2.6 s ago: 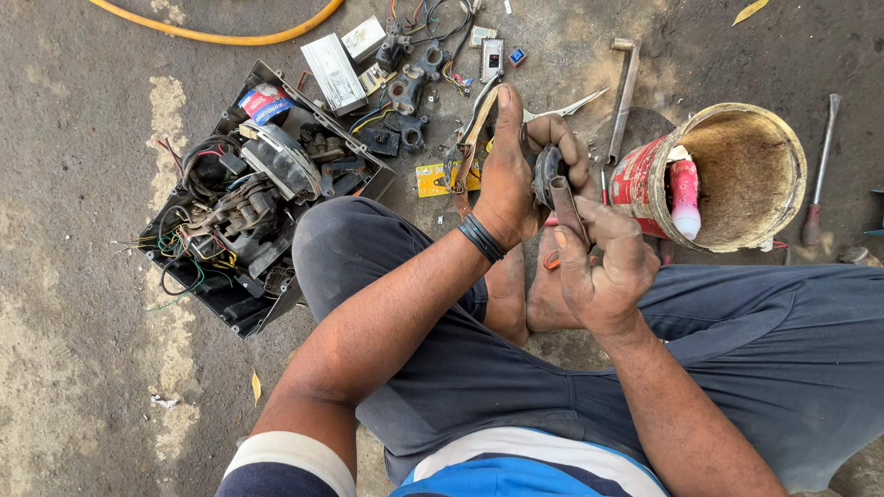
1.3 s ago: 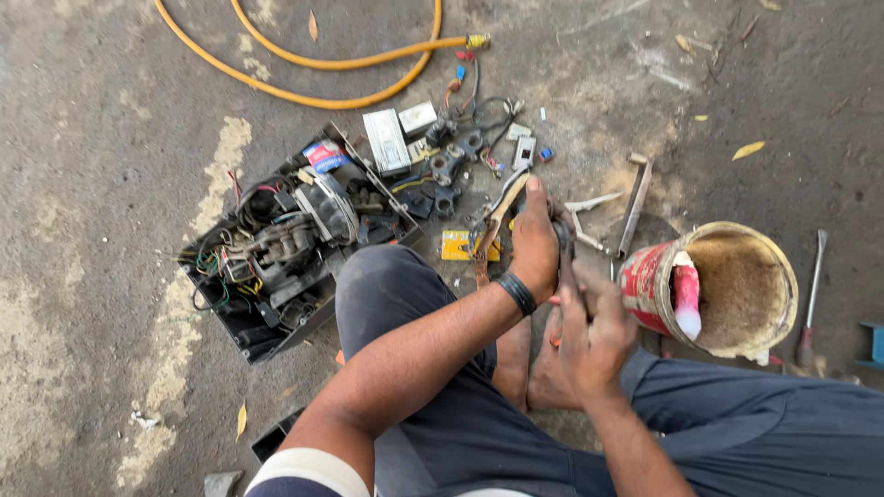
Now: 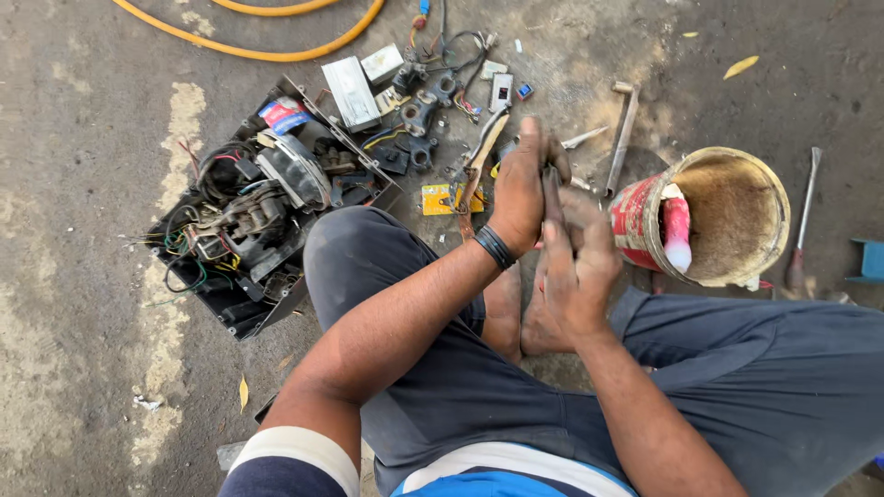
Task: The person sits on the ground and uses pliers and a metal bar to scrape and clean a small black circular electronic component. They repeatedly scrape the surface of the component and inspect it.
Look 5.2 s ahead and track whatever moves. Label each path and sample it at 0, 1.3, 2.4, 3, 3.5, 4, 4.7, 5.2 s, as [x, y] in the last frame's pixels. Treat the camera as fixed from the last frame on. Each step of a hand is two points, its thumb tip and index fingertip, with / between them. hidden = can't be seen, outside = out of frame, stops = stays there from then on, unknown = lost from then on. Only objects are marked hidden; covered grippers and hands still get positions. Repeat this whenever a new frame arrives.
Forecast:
small black round horn: [543, 173] [561, 219] [558, 204] [562, 193] [591, 189] [596, 195] [587, 191] [596, 202]
folded brown sandpaper: [552, 202] [611, 213] [574, 227] [573, 221] [615, 202] [624, 201] [607, 203] [613, 184]
left hand: [520, 124]/[557, 171] [562, 141]/[635, 189] [530, 139]/[569, 187] [545, 152]/[564, 195] [605, 165]/[584, 183] [605, 170]/[591, 181] [595, 156]/[580, 178] [589, 154]/[573, 169]
right hand: [552, 232]/[566, 211] [613, 229]/[620, 212] [569, 245]/[597, 226] [572, 229]/[585, 207] [614, 217]/[622, 195] [631, 211]/[621, 200] [627, 201]/[612, 179] [619, 207]/[602, 214]

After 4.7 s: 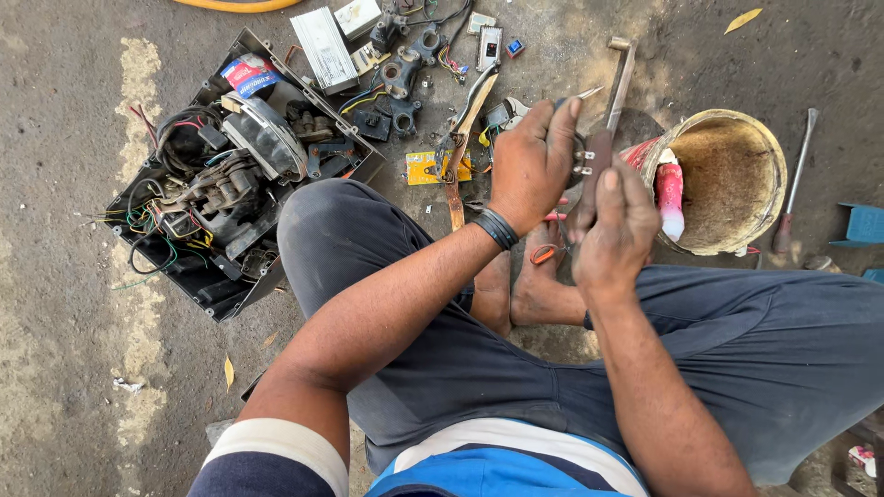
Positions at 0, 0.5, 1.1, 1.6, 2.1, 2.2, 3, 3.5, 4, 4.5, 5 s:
small black round horn: [575, 152] [583, 163] [587, 165] [579, 168] [576, 165] [586, 167] [590, 173] [594, 172] [594, 175] [502, 141] [509, 147]
folded brown sandpaper: [597, 166] [603, 144] [608, 161] [595, 179] [593, 181] [601, 175] [611, 163] [614, 160] [615, 163] [605, 185] [608, 196]
left hand: [585, 112]/[567, 137] [577, 110]/[558, 127] [586, 116]/[564, 142] [576, 117]/[563, 141] [579, 114]/[564, 138] [581, 113]/[564, 133] [574, 108]/[563, 127] [580, 114]/[568, 128] [590, 115]/[577, 129] [476, 64]/[520, 119] [496, 67]/[531, 121]
right hand: [618, 163]/[602, 138] [609, 170]/[590, 177] [616, 176]/[615, 142] [612, 173]/[606, 139] [610, 182]/[609, 143] [611, 179]/[605, 143] [617, 173]/[612, 137] [620, 171]/[616, 132] [623, 167]/[618, 127] [618, 202]/[608, 183] [614, 206]/[613, 193]

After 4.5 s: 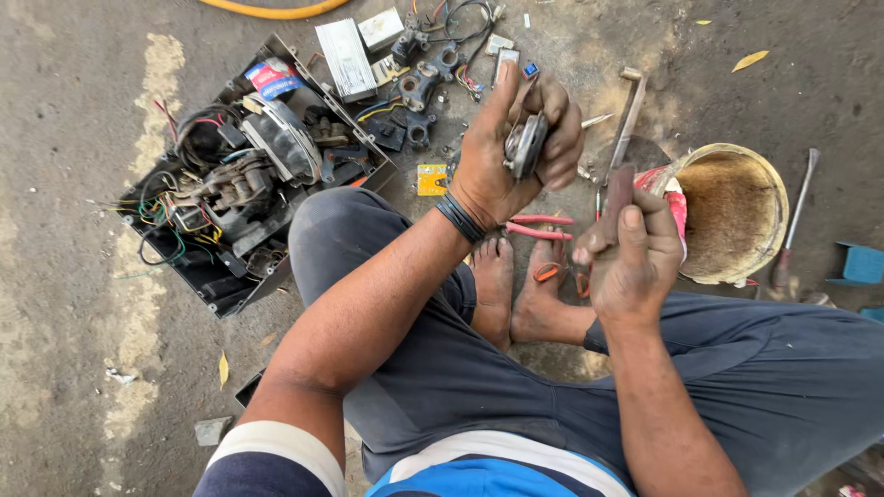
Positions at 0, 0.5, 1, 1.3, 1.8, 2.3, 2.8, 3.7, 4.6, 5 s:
small black round horn: [526, 146] [534, 152] [586, 179] [588, 175] [597, 169] [609, 176] [613, 186] [607, 179] [607, 191] [605, 182]
folded brown sandpaper: [617, 197] [620, 207] [615, 203] [607, 200] [622, 172] [634, 167] [637, 180] [619, 208] [625, 195] [621, 193]
left hand: [508, 71]/[545, 126] [529, 75]/[557, 129] [613, 145]/[589, 153] [614, 137]/[589, 148] [618, 138]/[583, 155] [614, 133]/[586, 146] [617, 144]/[588, 158] [620, 148]/[595, 163] [613, 146]/[589, 161] [616, 150]/[590, 169]
right hand: [629, 214]/[620, 196] [625, 218]/[624, 205] [599, 219]/[625, 178] [617, 203]/[618, 186] [628, 181]/[617, 169] [634, 182]/[614, 172] [641, 180]/[613, 179] [642, 183]/[619, 179] [637, 187]/[615, 179] [641, 192]/[618, 177]

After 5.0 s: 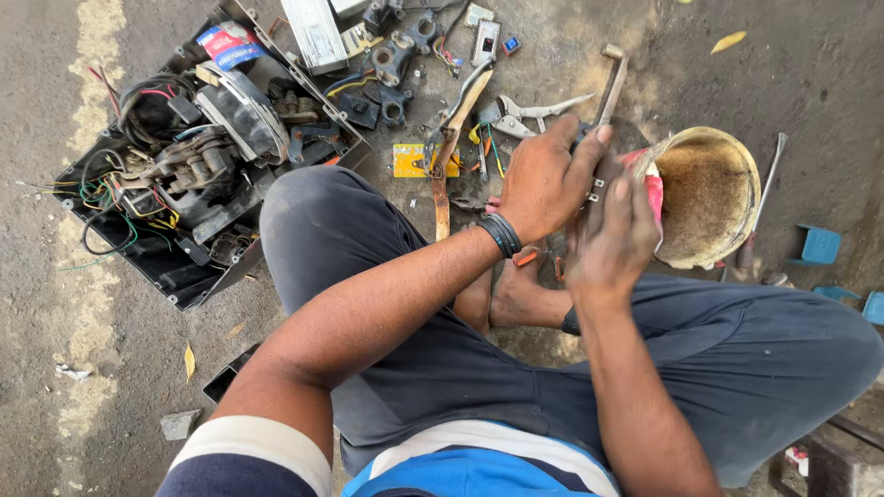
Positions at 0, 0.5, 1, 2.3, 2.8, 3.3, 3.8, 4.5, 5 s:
folded brown sandpaper: [608, 182] [614, 171] [623, 164] [614, 176] [609, 191] [603, 210] [601, 206] [616, 161] [621, 157]
left hand: [604, 138]/[575, 157] [604, 137]/[575, 152] [605, 137]/[575, 154] [598, 134]/[570, 155] [605, 133]/[580, 145] [604, 132]/[579, 147] [605, 138]/[589, 138] [608, 137]/[580, 145] [606, 132]/[581, 146]
right hand: [628, 182]/[605, 166] [627, 181]/[605, 180] [629, 187]/[602, 189] [624, 184]/[603, 169] [629, 179]/[605, 160] [630, 186]/[619, 156] [637, 167]/[612, 152] [620, 189]/[597, 185] [626, 179]/[600, 159]

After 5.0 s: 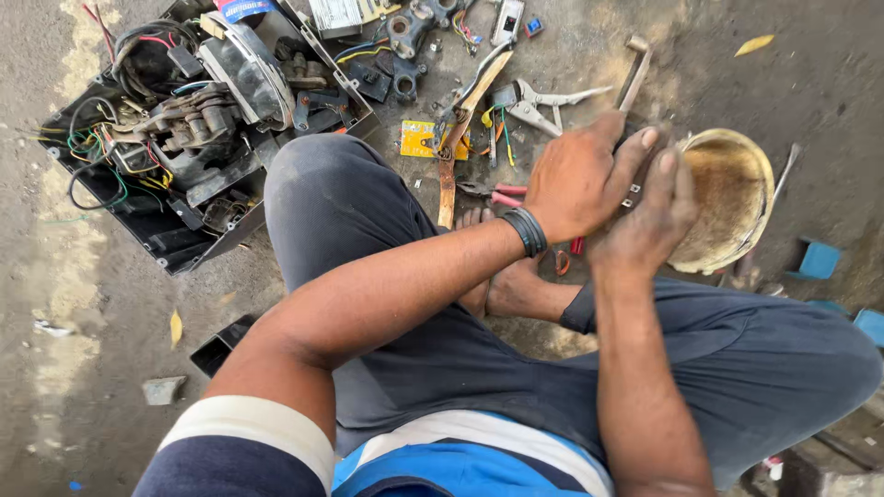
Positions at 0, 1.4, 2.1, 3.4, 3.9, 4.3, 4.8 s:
small black round horn: [628, 182] [563, 120] [572, 133] [576, 202] [599, 280] [588, 222] [593, 190]
folded brown sandpaper: [653, 155] [613, 218] [615, 207] hidden hidden hidden hidden
left hand: [643, 127]/[611, 140] [582, 22]/[592, 100] [599, 57]/[590, 100] [612, 140]/[632, 193] [691, 220]/[720, 304] [620, 189]/[626, 189] [608, 151]/[598, 174]
right hand: [657, 177]/[631, 155] [632, 219]/[617, 199] [636, 210]/[621, 187] [649, 175]/[638, 165] [657, 184]/[652, 181] [650, 189]/[661, 186] [561, 213]/[596, 177]

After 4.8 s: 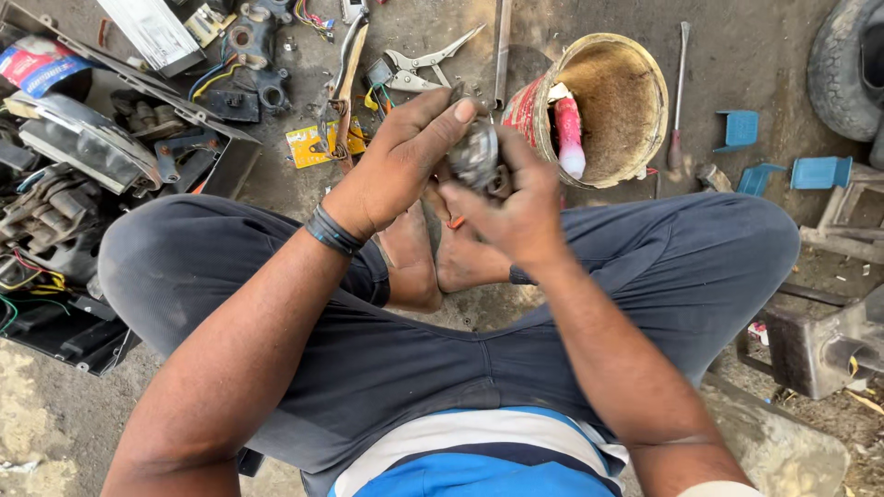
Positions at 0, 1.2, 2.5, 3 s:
folded brown sandpaper: hidden hidden [500, 165] [557, 164]
rusty flat metal strip with black bracket: [343, 104] [343, 104] [362, 111] [350, 139]
right hand: [451, 187]/[475, 135] [505, 143]/[516, 138] [474, 170]/[480, 148] [519, 179]/[518, 154]

